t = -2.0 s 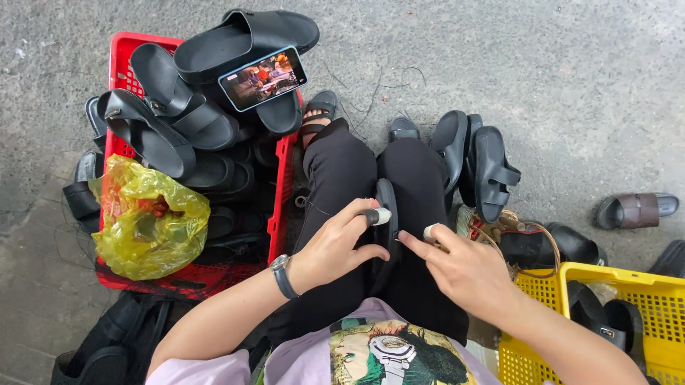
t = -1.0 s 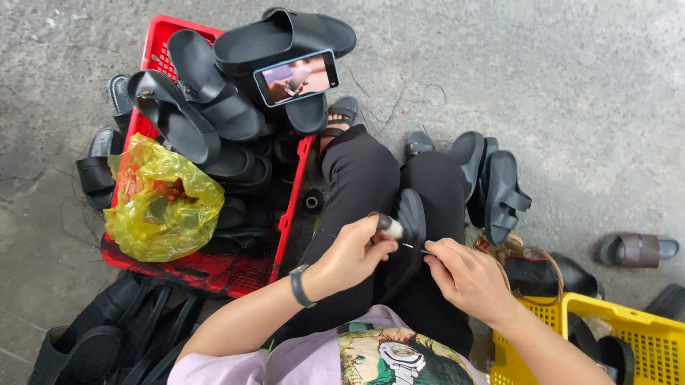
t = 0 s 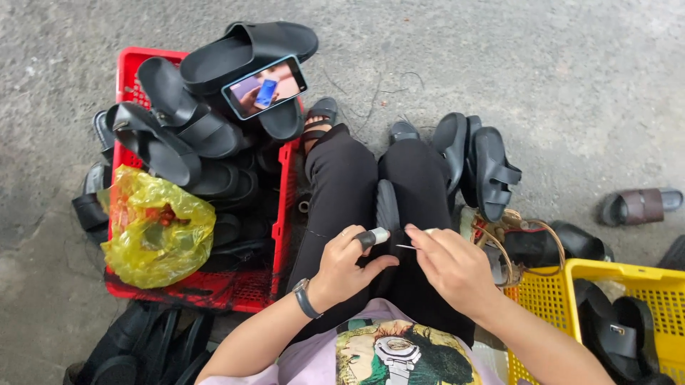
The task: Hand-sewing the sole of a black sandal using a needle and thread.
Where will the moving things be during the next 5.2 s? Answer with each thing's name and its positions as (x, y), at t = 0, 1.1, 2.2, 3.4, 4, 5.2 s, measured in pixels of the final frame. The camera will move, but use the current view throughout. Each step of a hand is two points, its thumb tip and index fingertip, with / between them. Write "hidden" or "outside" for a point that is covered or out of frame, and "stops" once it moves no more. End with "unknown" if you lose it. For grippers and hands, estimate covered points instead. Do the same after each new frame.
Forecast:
wooden-handled sewing awl: (413, 248) (418, 273) (526, 241) hidden (419, 262) hidden
red thread snips: (481, 279) (481, 279) (481, 279) (412, 244) (405, 247) (432, 251)
left hand: (397, 260)/(378, 239) (378, 257)/(355, 253) (377, 253)/(370, 220) (389, 254)/(383, 252) (393, 257)/(390, 256) (410, 312)/(370, 252)
right hand: (419, 242)/(409, 229) (403, 274)/(401, 275) (515, 241)/(515, 227) (414, 251)/(410, 229) (414, 252)/(404, 234) (440, 252)/(437, 213)

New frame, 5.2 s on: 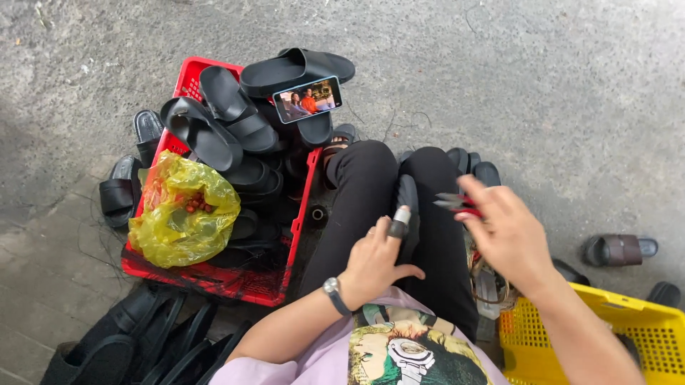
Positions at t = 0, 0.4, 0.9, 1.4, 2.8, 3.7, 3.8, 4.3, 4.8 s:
black slide sandal: (407, 219) (409, 217) (330, 201) (232, 164) (201, 117) stops
black slide sandal: (457, 160) (457, 160) (457, 160) (457, 160) (457, 160) (451, 178) (451, 178) (515, 160) (393, 231)
wooden-handled sewing awl: hidden hidden hidden hidden (473, 278) (454, 223) (451, 223) (508, 241) (424, 294)
red thread snips: (458, 204) (517, 248) (487, 269) (482, 273) hidden hidden hidden (481, 284) (481, 284)
left hand: (428, 279)/(396, 224) (401, 244)/(398, 202) (309, 175)/(300, 154) (202, 157)/(200, 162) (388, 194)/(385, 182) (383, 192)/(370, 203) (382, 192)/(369, 204) (420, 224)/(408, 186) (393, 301)/(375, 261)
right hand: (460, 217)/(462, 178) (504, 256)/(517, 237) (479, 275)/(485, 261) (476, 281)/(482, 269) (472, 281)/(473, 275) (440, 208)/(453, 209) (440, 209)/(448, 212) (500, 219)/(502, 214) (408, 286)/(413, 247)

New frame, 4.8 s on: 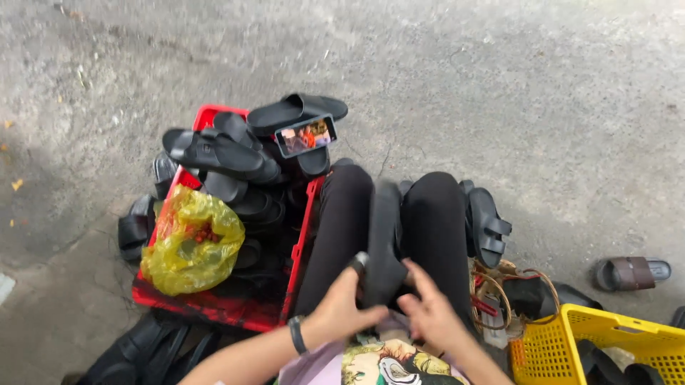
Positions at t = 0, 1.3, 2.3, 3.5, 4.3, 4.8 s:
black slide sandal: (383, 244) (396, 225) (391, 229) (397, 232) (404, 234) (404, 234)
wooden-handled sewing awl: (415, 305) (407, 286) (414, 304) (421, 304) (408, 298) hidden
black sewing thread: hidden hidden (328, 278) (423, 291) (381, 293) (420, 302)
left hand: (385, 311)/(368, 275) (400, 301)/(384, 259) (384, 330)/(382, 303) (390, 311)/(367, 312) (386, 312)/(380, 292) (309, 285)/(296, 289)
right hand: (399, 297)/(405, 261) (421, 296)/(398, 279) (400, 316)/(396, 276) (445, 292)/(435, 293) (414, 309)/(411, 291) outside

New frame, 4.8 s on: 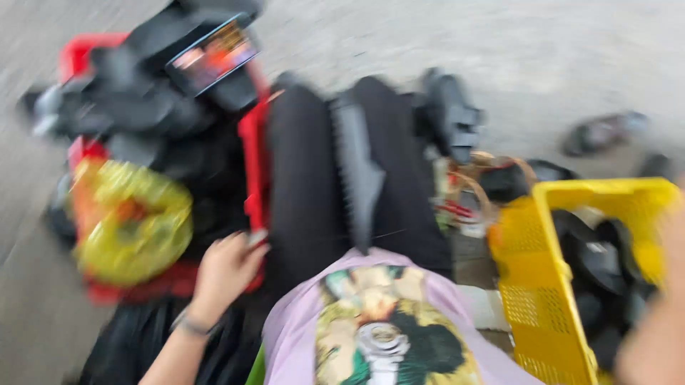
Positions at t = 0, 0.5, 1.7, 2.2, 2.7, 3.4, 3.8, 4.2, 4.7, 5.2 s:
black slide sandal: (356, 171) (356, 171) (347, 181) (351, 184) (353, 183) (345, 192) (356, 184) (352, 175) stops
wooden-handled sewing awl: hidden hidden (375, 252) (382, 255) (402, 274) (406, 272) (408, 271) (410, 269) (388, 242) (381, 242)
black sewing thread: (391, 232) (388, 226) (273, 238) (334, 259) (398, 232) (387, 285) (413, 245) (339, 234) (317, 217) (326, 230)
left hand: (264, 249)/(251, 256) (241, 360)/(248, 349) (364, 262)/(343, 248) (350, 255)/(353, 244) (379, 266)/(369, 269) (396, 312)/(363, 307) (369, 269)/(337, 257) (328, 217)/(356, 234) (275, 182)/(275, 169) (367, 251)/(347, 233)
right hand: (670, 204)/(680, 185) (527, 219)/(531, 225) (380, 261)/(375, 252) (380, 260)/(379, 250) (424, 282)/(396, 269) (397, 291)/(401, 293) (590, 227)/(591, 224) (404, 265)/(390, 264) (396, 249)/(375, 236) (395, 256)/(374, 238)

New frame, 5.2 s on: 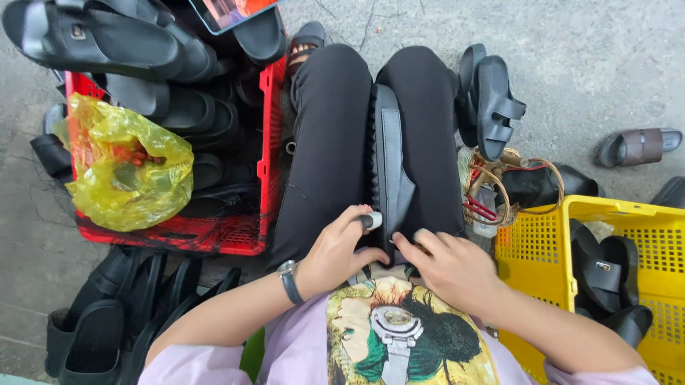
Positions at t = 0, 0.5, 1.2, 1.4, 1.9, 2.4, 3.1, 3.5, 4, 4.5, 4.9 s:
black slide sandal: (391, 171) (380, 168) (388, 170) (390, 172) (387, 160) (387, 160) (383, 170) (386, 171) (391, 170) (391, 176) (395, 155)
wooden-handled sewing awl: (405, 244) (402, 250) (416, 267) (637, 163) (439, 261) (417, 237) (399, 241) (399, 240) (416, 266) (430, 264) (428, 246)
black sewing thread: (348, 222) (369, 252) (401, 265) (442, 233) (378, 230) (368, 223) (364, 235) (373, 237) (400, 261) (393, 252) (373, 189)
left hand: (390, 253)/(370, 230) (378, 260)/(380, 245) (382, 264)/(362, 277) (390, 284)/(362, 272) (385, 201)/(408, 213) (372, 227)/(366, 197) (377, 251)/(356, 245) (384, 254)/(368, 235) (389, 263)/(373, 270) (385, 254)/(374, 268) (358, 128)/(362, 165)
right hand: (418, 262)/(399, 239) (403, 252)/(400, 238) (427, 267)/(418, 264) (637, 186)/(637, 172) (422, 260)/(409, 257) (427, 246)/(400, 227) (402, 255)/(401, 236) (406, 251)/(400, 236) (429, 262)/(419, 259) (419, 277)/(410, 227) (414, 240)/(403, 235)

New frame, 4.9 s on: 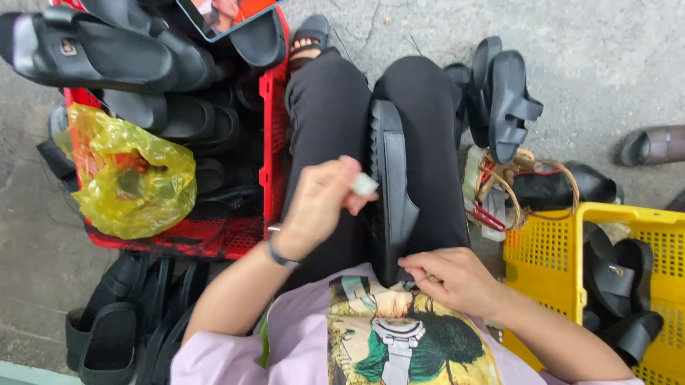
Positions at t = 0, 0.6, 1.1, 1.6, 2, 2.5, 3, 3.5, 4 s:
wooden-handled sewing awl: (428, 276) (407, 257) (399, 258) (420, 266) (447, 292) (423, 265) (433, 269) (444, 254) (456, 240)
black sewing thread: (369, 227) (366, 250) (369, 255) (396, 269) (419, 278) (404, 267) (409, 271) (429, 253) (336, 256)
left hand: (354, 163)/(358, 199) (389, 269)/(375, 238) (374, 264)/(362, 255) (387, 281)/(369, 293) (398, 283)/(363, 295) (395, 287)/(379, 296) (394, 287)/(369, 295) (406, 323)/(373, 318) (392, 297)/(370, 304)
right hand: (413, 269)/(402, 263) (427, 272)/(401, 251) (402, 277)/(399, 256) (442, 273)/(424, 262) (449, 300)/(452, 299) (436, 268)/(432, 267) (444, 279)/(441, 271) (543, 215)/(516, 220) (460, 248)/(448, 225)

